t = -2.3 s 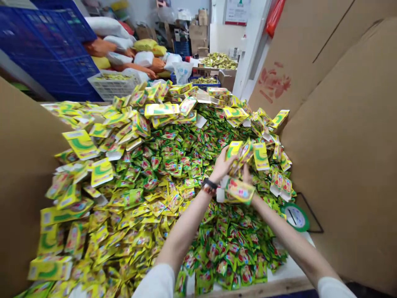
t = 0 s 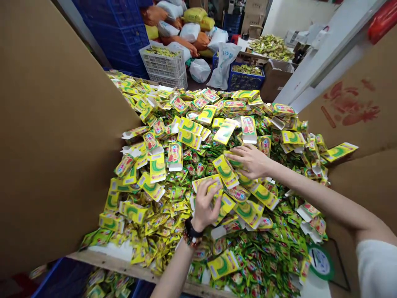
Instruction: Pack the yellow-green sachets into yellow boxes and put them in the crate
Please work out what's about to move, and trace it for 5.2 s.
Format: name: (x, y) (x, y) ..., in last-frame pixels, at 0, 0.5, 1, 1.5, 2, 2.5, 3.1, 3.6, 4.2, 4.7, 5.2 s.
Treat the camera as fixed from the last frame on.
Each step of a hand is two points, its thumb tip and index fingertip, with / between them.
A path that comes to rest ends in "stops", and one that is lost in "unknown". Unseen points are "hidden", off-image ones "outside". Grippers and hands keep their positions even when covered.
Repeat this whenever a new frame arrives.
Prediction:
yellow box: hidden hidden hidden (101, 237) (109, 229) (128, 246) (159, 271) (176, 229) (162, 257) (172, 283) (169, 282)
yellow box: (223, 264) (223, 264) (223, 264) (223, 264) (223, 264) (223, 264) outside outside stops
yellow box: hidden hidden hidden (201, 260) (201, 260) (201, 260) (201, 260) (201, 260) (202, 267) (230, 231) (246, 273)
yellow box: hidden (214, 226) (214, 226) (214, 226) (214, 226) (176, 236) (177, 252) (198, 231) (196, 262) stops
bunch of yellow boxes: (223, 174) (219, 174) (219, 174) (227, 171) (240, 169) stops
left hand: (218, 199)/(222, 187) (112, 185)/(109, 183) (153, 182)/(146, 176) (117, 240)/(99, 237) (121, 225)/(97, 232) unknown
right hand: (237, 172)/(224, 156) (165, 109)/(170, 100) (181, 154)/(180, 143) (218, 179)/(217, 177) (218, 221)/(212, 214) (195, 264)/(190, 252) (246, 287)/(242, 287) (212, 295)/(206, 293) (213, 285)/(208, 277) (228, 242)/(233, 227) (198, 271)/(203, 256)

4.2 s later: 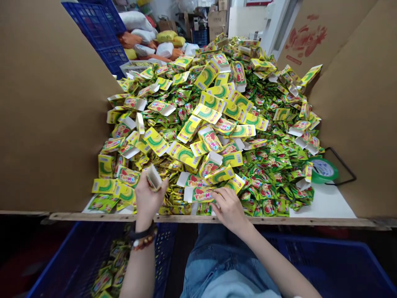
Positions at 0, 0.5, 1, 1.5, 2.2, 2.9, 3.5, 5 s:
yellow box: (153, 177) (170, 210) (167, 210) (184, 208) (201, 205) (219, 207) (222, 211) (223, 210)
yellow box: (201, 195) (214, 132) (240, 166) stops
bunch of yellow-green sachets: hidden hidden hidden (200, 202) (222, 201) (247, 196) (231, 206) (224, 207)
left hand: (167, 179)/(157, 175) (177, 215)/(174, 204) (177, 213)/(177, 207) (194, 211)/(192, 202) (210, 211)/(207, 200) (224, 214)/(218, 198) (225, 215)/(221, 200) (226, 210)/(222, 199)
right hand: (214, 203)/(208, 197) (216, 147)/(218, 133) (200, 209)/(203, 195) (201, 205)/(198, 201) (228, 201)/(224, 193) (243, 198)/(240, 188) (235, 204)/(228, 201) (227, 203)/(222, 204)

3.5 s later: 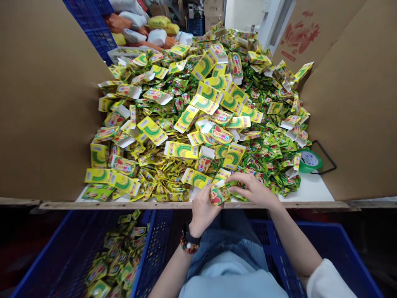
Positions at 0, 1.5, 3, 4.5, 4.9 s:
yellow box: (217, 195) (218, 194) (216, 198) (221, 204) (220, 201)
left hand: (220, 200)/(217, 186) (221, 196)/(217, 185) (224, 201)/(209, 188) (228, 206)/(219, 193) (227, 203)/(218, 189)
right hand: (229, 188)/(223, 185) (222, 187)/(218, 189) (220, 192)/(216, 185) (221, 204)/(224, 214) (222, 200)/(219, 201)

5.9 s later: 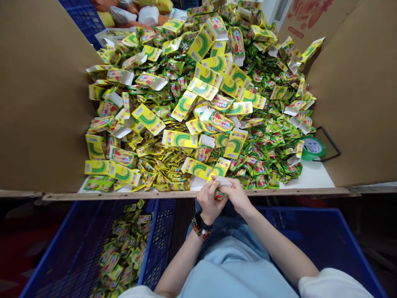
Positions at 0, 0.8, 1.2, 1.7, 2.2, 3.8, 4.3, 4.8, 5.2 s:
yellow box: (221, 189) (214, 191) (214, 191) (214, 190) (211, 189) hidden hidden hidden hidden
bunch of yellow-green sachets: hidden hidden hidden hidden hidden hidden (241, 156) (228, 169) (200, 176)
left hand: (226, 192)/(217, 183) (218, 190)/(210, 177) (217, 189)/(211, 177) (220, 189)/(211, 178) (216, 189)/(210, 178) unknown
right hand: (216, 189)/(211, 179) (213, 188)/(207, 179) (212, 190)/(208, 179) (214, 189)/(207, 180) (213, 196)/(205, 181) (242, 166)/(241, 159) (241, 154)/(241, 154) (228, 169)/(230, 164) (203, 178)/(201, 175)

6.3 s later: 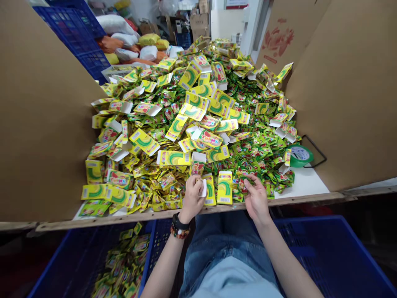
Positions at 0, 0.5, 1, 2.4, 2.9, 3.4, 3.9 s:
yellow box: (200, 188) (220, 195) (210, 199) (211, 198) (88, 255) hidden hidden
bunch of yellow-green sachets: (246, 182) (223, 189) hidden hidden hidden hidden hidden
bunch of yellow-green sachets: hidden hidden hidden hidden (245, 173) (255, 179) (220, 193)
left hand: (204, 191)/(204, 193) (224, 196)/(219, 181) unknown
right hand: (244, 179)/(247, 176) (224, 183)/(217, 187) (211, 195)/(203, 191) (215, 201)/(209, 189) (243, 174)/(243, 168) (252, 176)/(252, 174) (222, 192)/(219, 185)

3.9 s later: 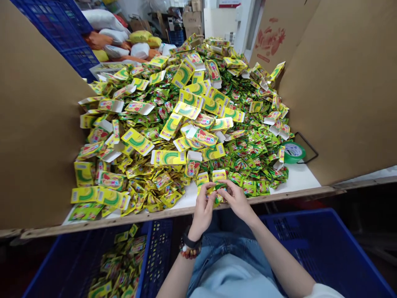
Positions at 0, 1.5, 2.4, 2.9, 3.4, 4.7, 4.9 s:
yellow box: (202, 180) (218, 199) (218, 198) (215, 197) hidden hidden hidden
bunch of yellow-green sachets: hidden hidden hidden hidden (237, 180) (225, 193) (247, 185)
left hand: (214, 192)/(216, 187) (224, 205)/(219, 187) (224, 203)/(215, 190) (220, 202)/(212, 186) unknown
right hand: (218, 191)/(216, 185) (219, 187)/(212, 183) (219, 194)/(217, 181) (214, 196)/(210, 188) (232, 186)/(232, 177) (229, 189)/(229, 184) (244, 184)/(245, 181)

